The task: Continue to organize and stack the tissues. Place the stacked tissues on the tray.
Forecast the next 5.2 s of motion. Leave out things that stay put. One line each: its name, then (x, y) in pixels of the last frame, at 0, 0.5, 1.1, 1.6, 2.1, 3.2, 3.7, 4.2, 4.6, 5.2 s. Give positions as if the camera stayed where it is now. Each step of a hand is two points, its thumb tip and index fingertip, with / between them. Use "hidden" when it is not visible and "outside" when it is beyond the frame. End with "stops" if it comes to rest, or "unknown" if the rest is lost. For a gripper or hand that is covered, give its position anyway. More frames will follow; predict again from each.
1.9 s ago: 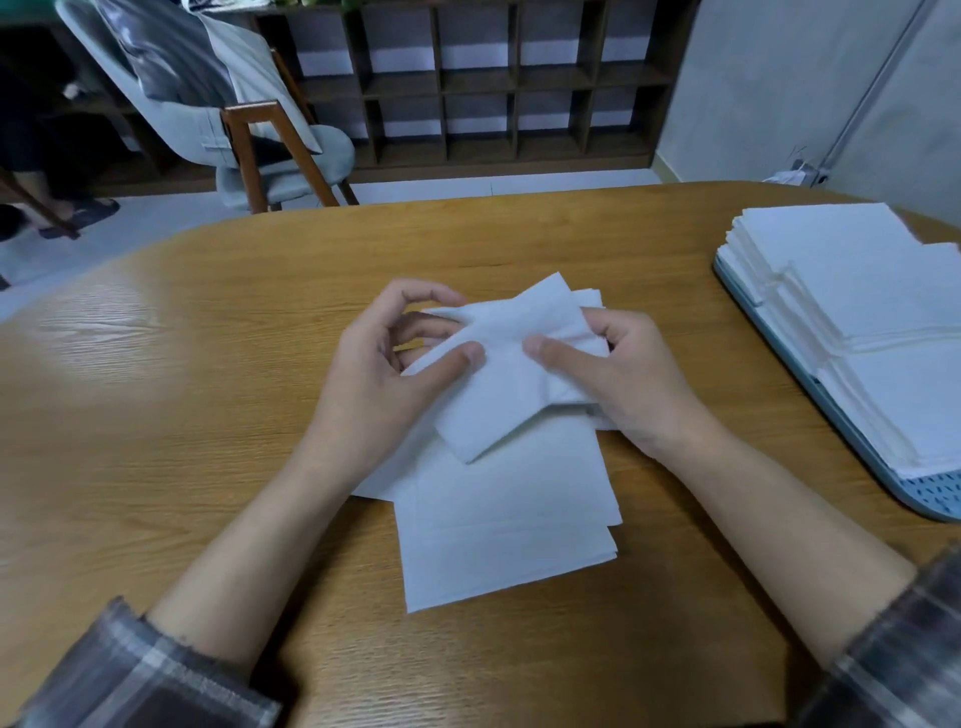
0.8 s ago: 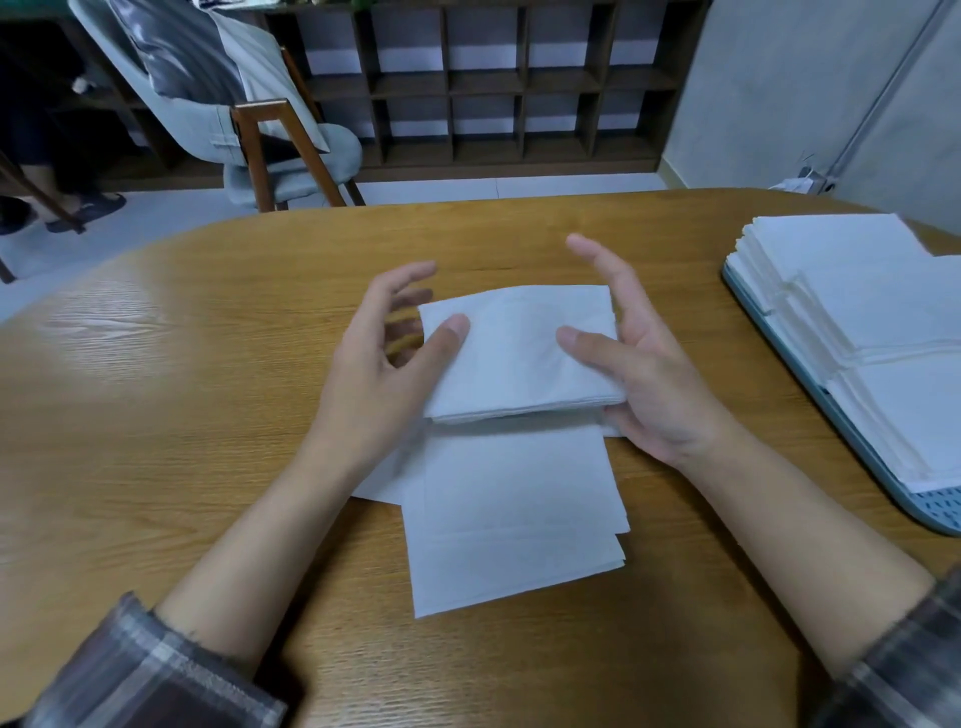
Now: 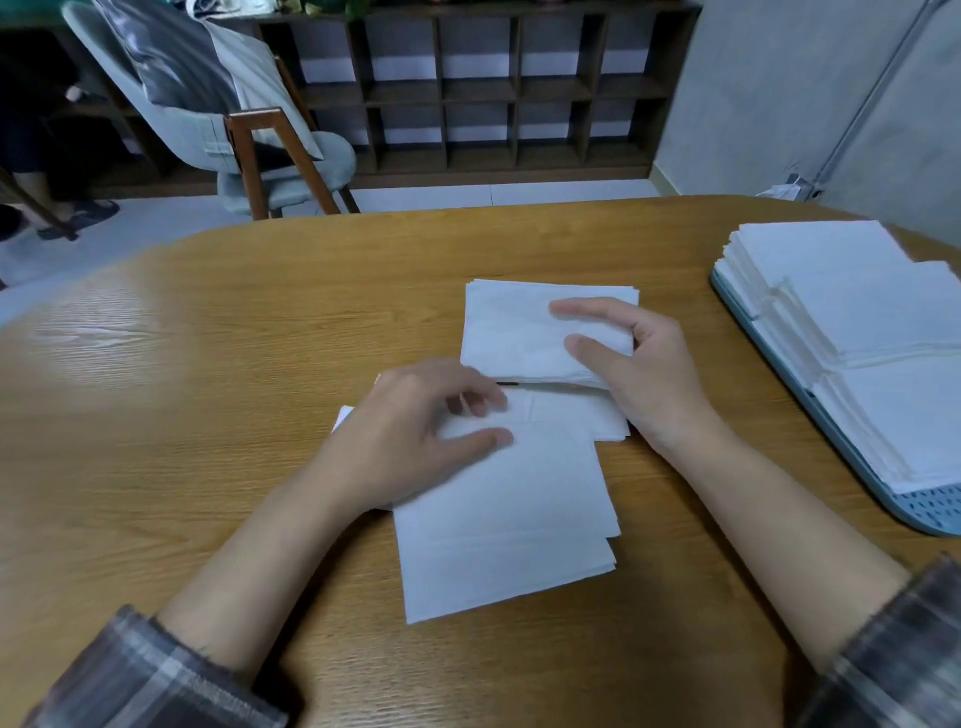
first stack of white tissues: (547, 333) (540, 339) (517, 348) (504, 366) (514, 344) (589, 336) (914, 363) outside outside outside
white tissue: (508, 486) (508, 485) (499, 393) (505, 366) (514, 344) hidden hidden hidden hidden hidden
left hand: (504, 434)/(500, 399) (511, 450)/(514, 432) (470, 364)/(463, 326) (465, 357)/(475, 346) (447, 326)/(426, 279) (560, 324)/(525, 214) (894, 411)/(876, 328) (943, 423)/(934, 378) outside/(946, 380) outside/(944, 290)
right hand: (575, 341)/(555, 310) (568, 344)/(547, 318) (537, 350)/(533, 363) (535, 362)/(532, 289) (547, 350)/(572, 250) (625, 352)/(626, 280) (958, 370)/outside outside outside outside

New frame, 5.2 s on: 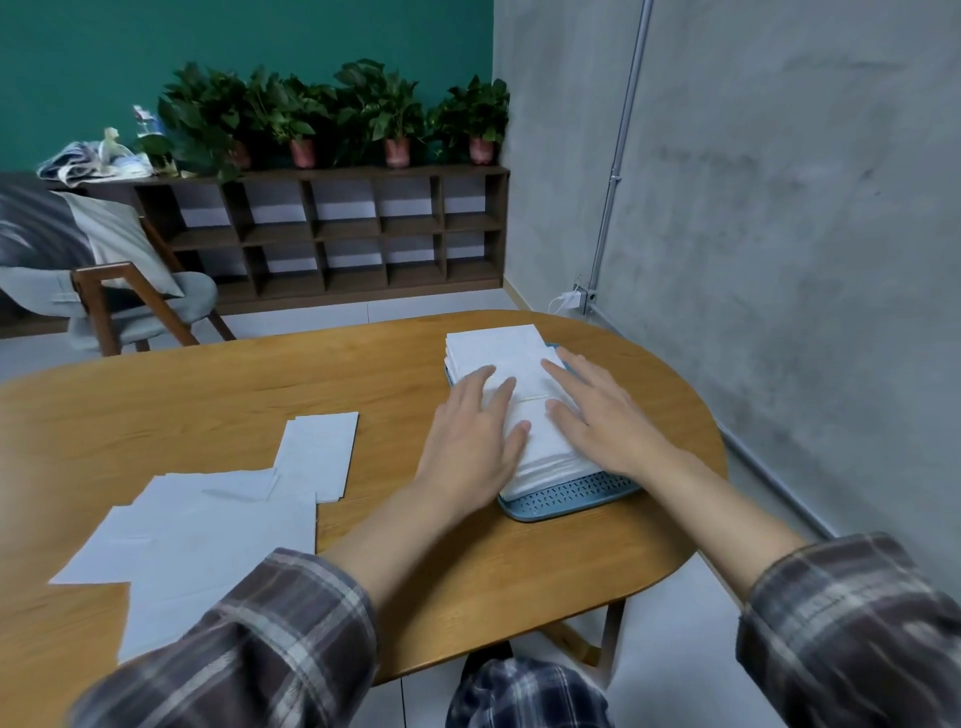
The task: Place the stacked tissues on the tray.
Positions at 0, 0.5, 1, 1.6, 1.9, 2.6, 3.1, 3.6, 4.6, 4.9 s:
second stack of white tissues: hidden hidden hidden hidden (254, 535) (231, 470) (257, 433) (279, 421) (259, 431) (245, 425)
white tissue: (209, 604) (209, 604) (209, 604) (209, 604) (209, 604) (209, 604) (209, 604) (209, 604) (205, 525) (192, 500)
left hand: (523, 417)/(506, 372) (531, 435)/(501, 386) (534, 433)/(501, 387) (375, 429)/(374, 422) (250, 520)/(257, 494) (228, 447)/(217, 450) (225, 458)/(202, 438) (249, 509)/(247, 486) (240, 485)/(230, 485) (224, 459)/(216, 461)
right hand: (550, 400)/(547, 359) (540, 410)/(538, 374) (538, 411)/(536, 375) (420, 434)/(416, 395) (317, 481)/(309, 455) (277, 442)/(278, 438) (293, 425)/(274, 417) (308, 419)/(288, 405) (281, 413)/(271, 415) (269, 401)/(261, 413)

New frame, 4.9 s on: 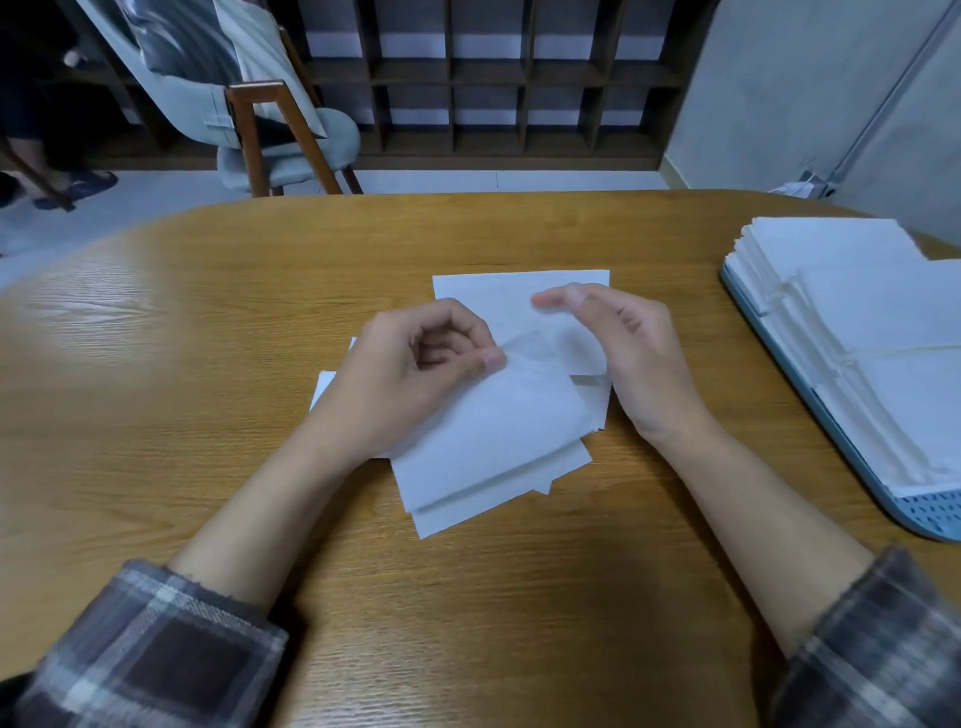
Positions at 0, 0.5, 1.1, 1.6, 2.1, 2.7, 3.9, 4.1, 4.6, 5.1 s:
second stack of white tissues: (521, 318) (531, 334) (524, 348) (521, 349) (507, 310) (505, 355) (553, 322) (557, 319) (517, 321) (540, 326)
white tissue: (488, 423) (493, 408) (499, 417) (502, 417) (505, 407) (504, 360) hidden hidden hidden hidden
white tissue: (495, 492) (495, 492) (495, 492) (495, 492) (495, 492) (495, 492) (495, 492) (495, 492) (496, 434) (514, 453)
left hand: (495, 362)/(484, 363) (520, 377)/(498, 337) (533, 421)/(530, 364) (522, 396)/(520, 388) (495, 367)/(495, 345) (471, 331)/(460, 296) (491, 374)/(484, 334) (515, 426)/(500, 392) (503, 385)/(493, 381) (550, 499)/(538, 452)
right hand: (569, 290)/(537, 304) (556, 305)/(590, 352) (542, 314)/(560, 358) (544, 326)/(534, 351) (560, 290)/(522, 317) (539, 326)/(534, 308) (577, 320)/(552, 308) (583, 314)/(557, 301) (537, 322)/(523, 321) (556, 321)/(541, 313)

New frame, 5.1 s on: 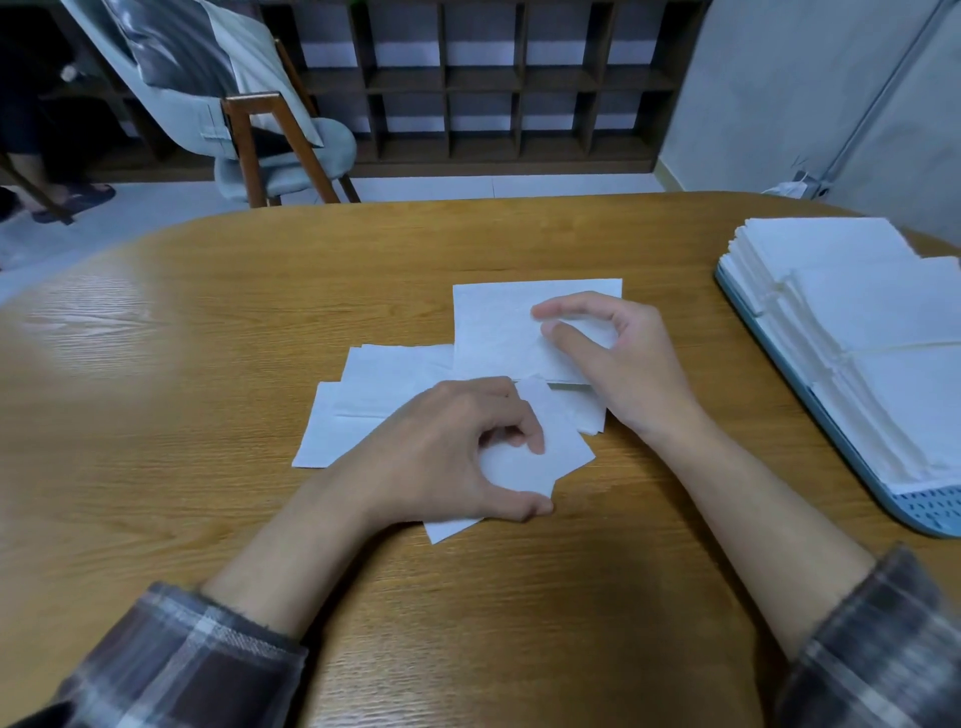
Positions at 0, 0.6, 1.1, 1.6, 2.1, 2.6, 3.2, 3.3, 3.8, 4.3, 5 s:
second stack of white tissues: (536, 330) (533, 331) (506, 322) (493, 371) (498, 369) (514, 329) (540, 318) (540, 314) (502, 339) (512, 342) (549, 320)
white tissue: (510, 458) (514, 422) (494, 396) (489, 369) (493, 368) hidden hidden hidden hidden hidden hidden
white tissue: (531, 471) (531, 471) (531, 471) (531, 471) (531, 471) (531, 471) (506, 436) (511, 398) (496, 332) (510, 340) hidden
white tissue: (398, 375) (398, 375) (398, 375) (398, 375) (398, 375) (398, 375) (398, 375) (398, 375) (398, 375) (423, 384) (448, 394)
left hand: (549, 502)/(537, 455) (511, 453)/(511, 456) (475, 349)/(478, 345) (465, 336)/(453, 305) (468, 330)/(459, 306) (449, 337)/(452, 293) (495, 404)/(489, 396) (493, 376)/(483, 371) (452, 331)/(442, 315) (459, 318)/(441, 267) (466, 383)/(461, 354)
right hand: (552, 325)/(537, 317) (543, 322)/(529, 323) (523, 332)/(513, 341) (519, 344)/(517, 300) (516, 345)/(529, 254) (557, 336)/(536, 310) (579, 321)/(555, 286) (563, 307)/(547, 286) (540, 328)/(531, 300) (542, 324)/(569, 234) (575, 322)/(550, 298)

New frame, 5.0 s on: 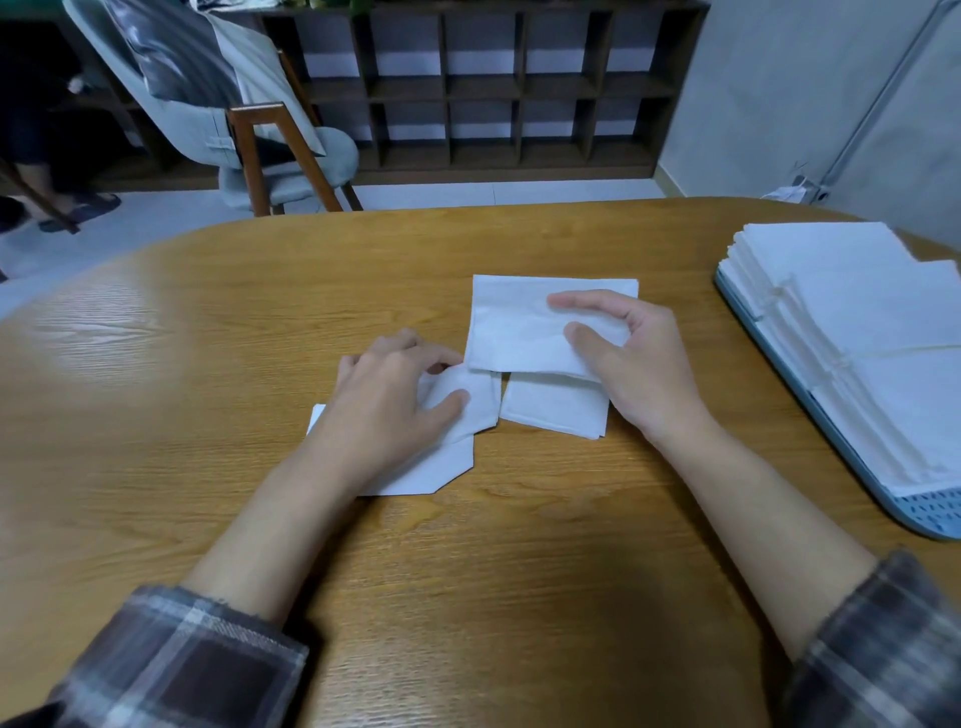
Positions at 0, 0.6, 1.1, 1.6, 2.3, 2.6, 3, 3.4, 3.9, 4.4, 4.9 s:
second stack of white tissues: (550, 326) (561, 320) (556, 317) (536, 305) (531, 316) (522, 350) (512, 378) (533, 381) (504, 365) (511, 362) (508, 374)
white tissue: (451, 399) (459, 381) (466, 388) (472, 380) (504, 365) (499, 359) (497, 362) (461, 336) (501, 359) (511, 362) hidden
left hand: (468, 389)/(463, 360) (463, 356)/(459, 348) (499, 429)/(494, 412) (461, 396)/(497, 374) (480, 358)/(475, 336) (464, 338)/(449, 311) (457, 337)/(453, 319) (419, 316)/(418, 302) (460, 340)/(456, 313) (458, 318)/(466, 298) (453, 335)/(464, 320)
right hand: (576, 327)/(551, 304) (582, 322)/(556, 295) (576, 323)/(552, 293) (559, 346)/(532, 292) (543, 318)/(540, 321) (546, 314)/(535, 321) (529, 345)/(520, 343) (531, 340)/(537, 348) (541, 318)/(511, 329) (540, 320)/(538, 266) (534, 362)/(514, 337)

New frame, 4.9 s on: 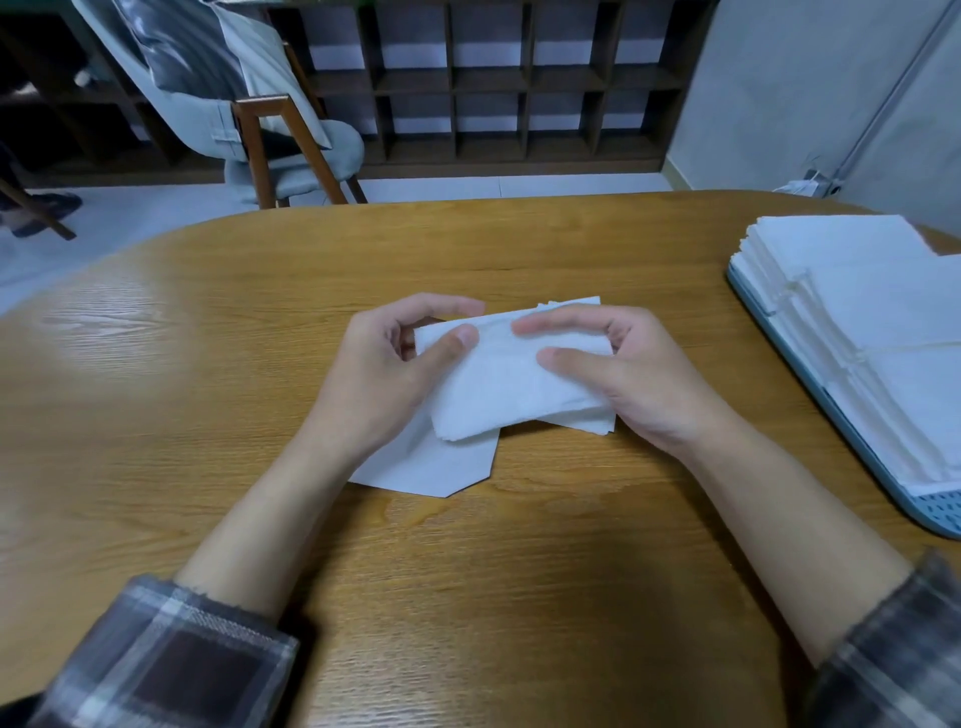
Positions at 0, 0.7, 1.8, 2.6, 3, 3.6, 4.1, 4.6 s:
second stack of white tissues: (517, 368) (548, 338) (516, 357) (528, 339) (529, 338) (574, 312) (561, 315) (543, 325)
white tissue with folded corner: (425, 456) (435, 447) (514, 350) (529, 338) hidden hidden hidden hidden
small pile of white tissues: (580, 419) (580, 419) (580, 419) (580, 419) (580, 419) (555, 408) (561, 406) (536, 411)
left hand: (462, 329)/(473, 313) (493, 400)/(477, 401) (470, 341)/(457, 298) (464, 314)/(461, 291) (458, 338)/(459, 268) (554, 414)/(527, 399) (531, 435)/(531, 420) (500, 373)/(512, 384)
right hand: (543, 356)/(523, 331) (565, 324)/(547, 307) (544, 331)/(526, 315) (548, 326)/(565, 242) (552, 342)/(533, 314) (597, 316)/(573, 288) (589, 335)/(569, 308) (572, 296)/(546, 310)

